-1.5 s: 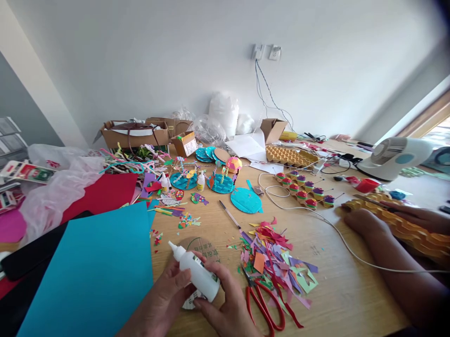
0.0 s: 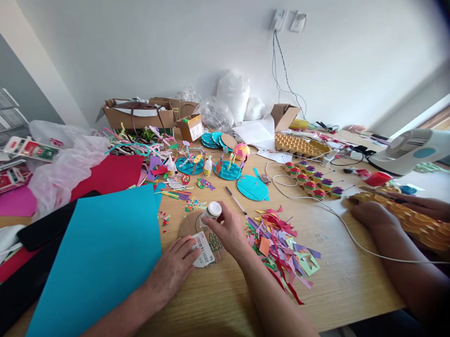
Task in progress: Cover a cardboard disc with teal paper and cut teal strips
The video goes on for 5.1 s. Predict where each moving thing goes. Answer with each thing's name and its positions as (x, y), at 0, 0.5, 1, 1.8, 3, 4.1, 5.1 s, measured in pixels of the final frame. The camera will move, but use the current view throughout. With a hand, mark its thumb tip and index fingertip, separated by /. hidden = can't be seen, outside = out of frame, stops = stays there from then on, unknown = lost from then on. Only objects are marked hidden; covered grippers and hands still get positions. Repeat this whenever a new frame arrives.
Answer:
white glue bottle: (210, 214) (218, 212) (213, 211) (229, 205) (245, 206) (240, 208) (245, 205)
left hand: (188, 261)/(200, 252) (191, 265)/(205, 247) (192, 261)/(205, 247) (191, 260)/(212, 248) (185, 237)/(191, 225) (204, 263)/(208, 237) (207, 237)/(209, 240)
right hand: (204, 217)/(210, 216) (213, 214)/(218, 214) (205, 215)/(212, 214) (235, 200)/(233, 201) (240, 206)/(243, 203) (239, 206)/(238, 205) (250, 202)/(248, 201)

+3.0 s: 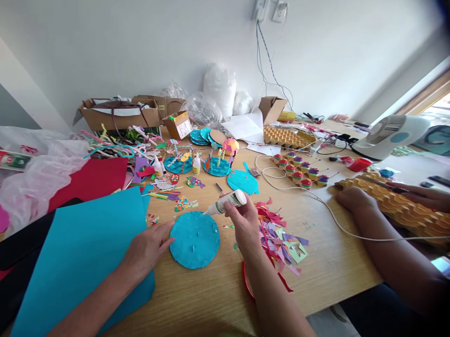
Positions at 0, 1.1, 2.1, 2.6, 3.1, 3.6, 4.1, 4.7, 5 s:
white glue bottle: (228, 202) (225, 205) (230, 201) (230, 201) (229, 201) (254, 196) (217, 211) (196, 216) (190, 218)
cardboard disc with a label and one teal side: (195, 240) (196, 239) (196, 239) (196, 239) (196, 237) (196, 224) (196, 244) (192, 245) (192, 245)
left hand: (174, 238)/(180, 225) (196, 261)/(199, 236) (198, 236)/(199, 238) (199, 235)/(196, 241) (183, 262)/(202, 250) (178, 219)/(187, 210) (182, 266)/(199, 256) (184, 275)/(198, 258) (183, 276)/(198, 259)
right hand: (225, 202)/(228, 199) (225, 202)/(225, 201) (236, 197)/(235, 196) (240, 196)/(238, 199) (239, 196)/(236, 198) (262, 194)/(255, 190) (209, 215)/(215, 213) (187, 222)/(195, 220) (181, 223)/(189, 221)

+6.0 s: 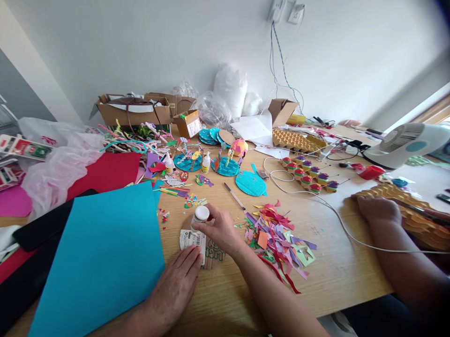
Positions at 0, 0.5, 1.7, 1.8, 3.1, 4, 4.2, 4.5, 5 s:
white glue bottle: (200, 218) (219, 220) (209, 225) (210, 214) (221, 204) (201, 204) (195, 207) (189, 213) (195, 232)
left hand: (189, 273)/(204, 257) (192, 270)/(204, 258) (182, 265)/(196, 260) (181, 265)/(196, 260) (179, 266)/(195, 260) (177, 272)/(194, 259) (179, 273)/(194, 261) (180, 272)/(195, 260) (180, 274)/(193, 265)
right hand: (193, 224)/(200, 220) (212, 226)/(218, 222) (201, 231)/(208, 228) (202, 220)/(209, 217) (214, 207)/(221, 207) (193, 209)/(199, 204) (187, 212)/(195, 209) (182, 220)/(191, 217) (187, 240)/(195, 235)

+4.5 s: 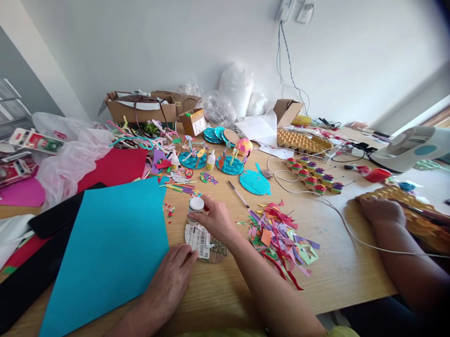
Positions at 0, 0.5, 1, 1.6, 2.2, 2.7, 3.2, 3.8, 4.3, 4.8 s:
white glue bottle: (195, 208) (201, 226) (198, 216) (200, 200) (213, 197) (193, 203) (220, 202) (237, 224) (235, 222) (241, 218)
right hand: (188, 214)/(197, 212) (193, 234)/(201, 229) (190, 223)/(197, 218) (195, 204)/(200, 201) (206, 198)/(211, 197) (187, 206)/(194, 204) (214, 204)/(221, 204) (230, 227)/(238, 228) (227, 225)/(235, 226) (232, 222)/(238, 220)

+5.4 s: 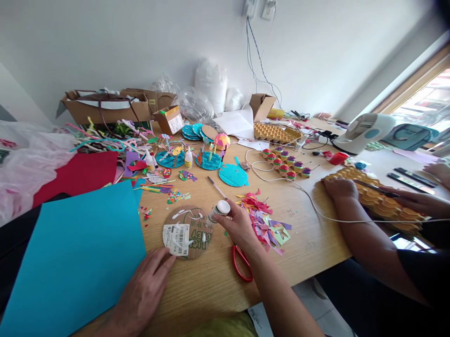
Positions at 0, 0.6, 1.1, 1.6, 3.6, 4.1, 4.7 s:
white glue bottle: (219, 212) (213, 211) (220, 209) (210, 210) (214, 164) stops
left hand: (163, 271)/(178, 257) (183, 277)/(200, 266) (180, 279)/(198, 276) (190, 244)/(196, 223) unknown
right hand: (212, 215)/(218, 213) (205, 213)/(212, 215) (218, 210)/(219, 207) (219, 202)/(216, 206) (241, 178)/(239, 178) (280, 229)/(275, 229) (243, 212)/(239, 213)

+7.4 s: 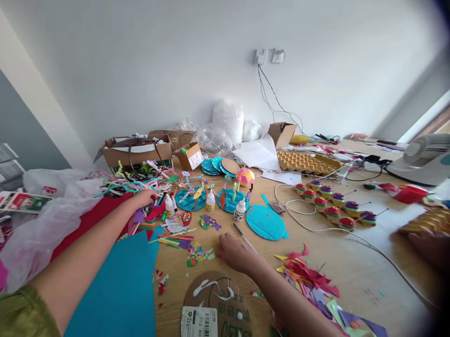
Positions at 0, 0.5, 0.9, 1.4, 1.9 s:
thin wooden stick: hidden hidden hidden (114, 198) (69, 187)
right hand: (219, 254)/(221, 246) (219, 252)/(221, 247) (220, 252)/(221, 246) (222, 252)/(221, 249) outside

